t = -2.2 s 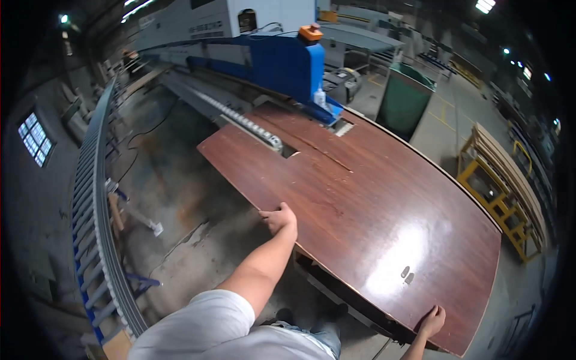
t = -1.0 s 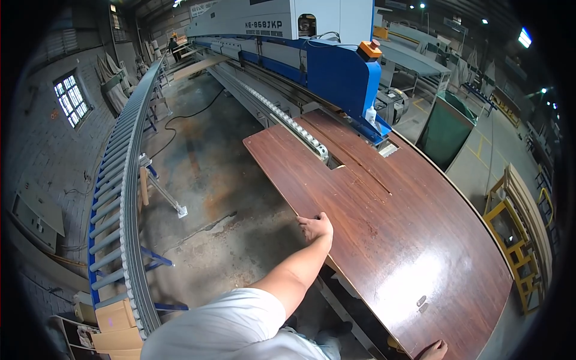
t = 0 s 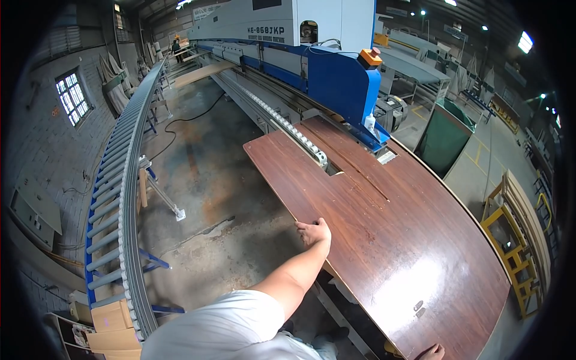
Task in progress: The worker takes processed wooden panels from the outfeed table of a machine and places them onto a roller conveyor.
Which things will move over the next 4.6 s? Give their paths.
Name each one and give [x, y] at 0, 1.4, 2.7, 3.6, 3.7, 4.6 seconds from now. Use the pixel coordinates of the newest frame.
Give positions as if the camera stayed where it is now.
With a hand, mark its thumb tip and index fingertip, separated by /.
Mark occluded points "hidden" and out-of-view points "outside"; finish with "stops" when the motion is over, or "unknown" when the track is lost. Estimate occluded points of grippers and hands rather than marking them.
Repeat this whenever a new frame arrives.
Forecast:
left hand: [317, 222]/[295, 224] [315, 221]/[293, 222] [316, 219]/[294, 222] [316, 219]/[293, 222] [316, 219]/[293, 222] outside

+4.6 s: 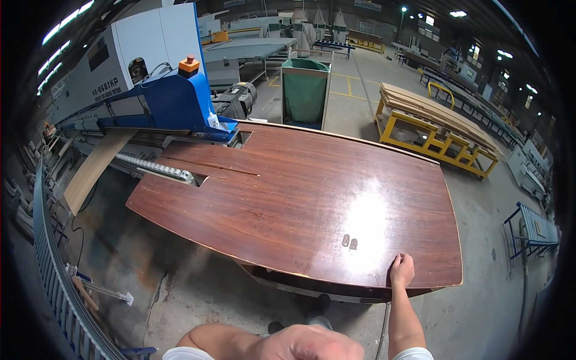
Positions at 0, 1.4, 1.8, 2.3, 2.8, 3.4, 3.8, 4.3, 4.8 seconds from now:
large light oak panel: [95, 166] [95, 166] [95, 166] [95, 166] [95, 166] [95, 166] [95, 166] [95, 166] [158, 229]
left hand: outside outside [305, 267]/[310, 255] [269, 251]/[253, 231] unknown

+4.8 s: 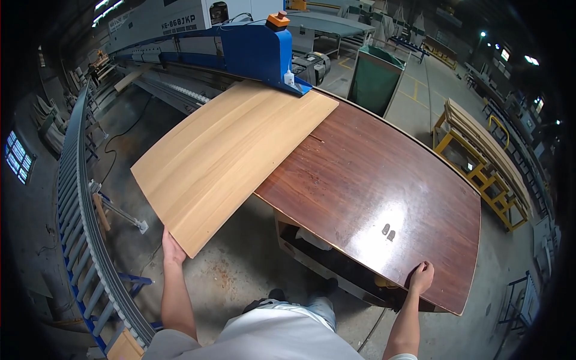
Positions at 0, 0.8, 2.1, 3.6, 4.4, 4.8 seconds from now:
large light oak panel: [229, 155] [245, 177] [339, 241] [396, 239] [406, 227] [423, 275]
left hand: [165, 224]/[179, 219] [229, 261]/[241, 259] [219, 238]/[211, 243] [332, 193]/[329, 193] [323, 191]/[320, 198] [262, 240]/[276, 229]
right hand: [424, 263]/[426, 263] [314, 257]/[308, 262] [354, 331]/[347, 334] [371, 352]/[366, 352] [460, 271]/[447, 278] [457, 321]/[451, 307]

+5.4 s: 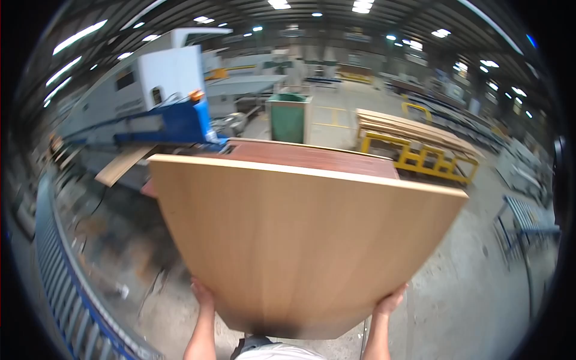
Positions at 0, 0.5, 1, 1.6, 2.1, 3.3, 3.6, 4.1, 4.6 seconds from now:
large light oak panel: [297, 247] [324, 291] [286, 302] [257, 340] outside hidden hidden hidden hidden
left hand: [192, 278]/[206, 274] [209, 308]/[214, 314] [203, 314]/[207, 315] [221, 352]/[219, 356] outside unknown
right hand: [407, 287]/[397, 277] [394, 303]/[386, 290] unknown

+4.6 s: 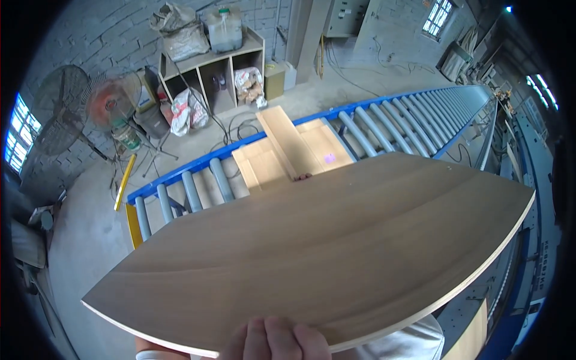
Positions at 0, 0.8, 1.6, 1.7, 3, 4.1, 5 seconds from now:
large light oak panel: [311, 252] [306, 194] [305, 176] [309, 179] [294, 165] [319, 169] [443, 253]
left hand: [317, 330]/[297, 325] [341, 190]/[299, 157] [302, 117]/[284, 117] [305, 127]/[288, 129] [221, 219]/[218, 228] [223, 209]/[213, 214] [307, 299]/[305, 295]
right hand: [351, 227]/[337, 215] [338, 226]/[323, 215] [351, 228]/[341, 233] [359, 228]/[351, 235] [364, 207]/[361, 215] [349, 215]/[350, 223] outside

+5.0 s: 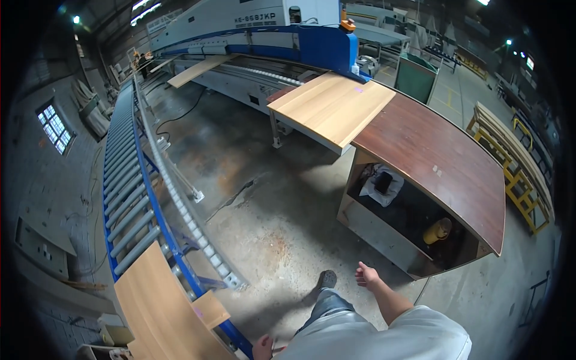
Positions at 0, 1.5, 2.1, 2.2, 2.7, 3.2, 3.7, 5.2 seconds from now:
light oak panel with purple sticker: [333, 106] [341, 120] [357, 134] [359, 138] [373, 157] [374, 166] [370, 175] [394, 129]
left hand: [268, 338]/[267, 337] [279, 112]/[276, 114] [287, 135]/[288, 133] [288, 139]/[289, 138] [295, 176]/[293, 176] [314, 158]/[312, 163] [316, 159]/[312, 172] [335, 259]/[309, 270]
right hand: [358, 262]/[356, 271] [349, 169]/[346, 174] [373, 201]/[370, 203] [377, 206]/[373, 208] [403, 230]/[400, 234] [418, 212]/[415, 217] [418, 214]/[413, 224] [424, 207]/[413, 201]

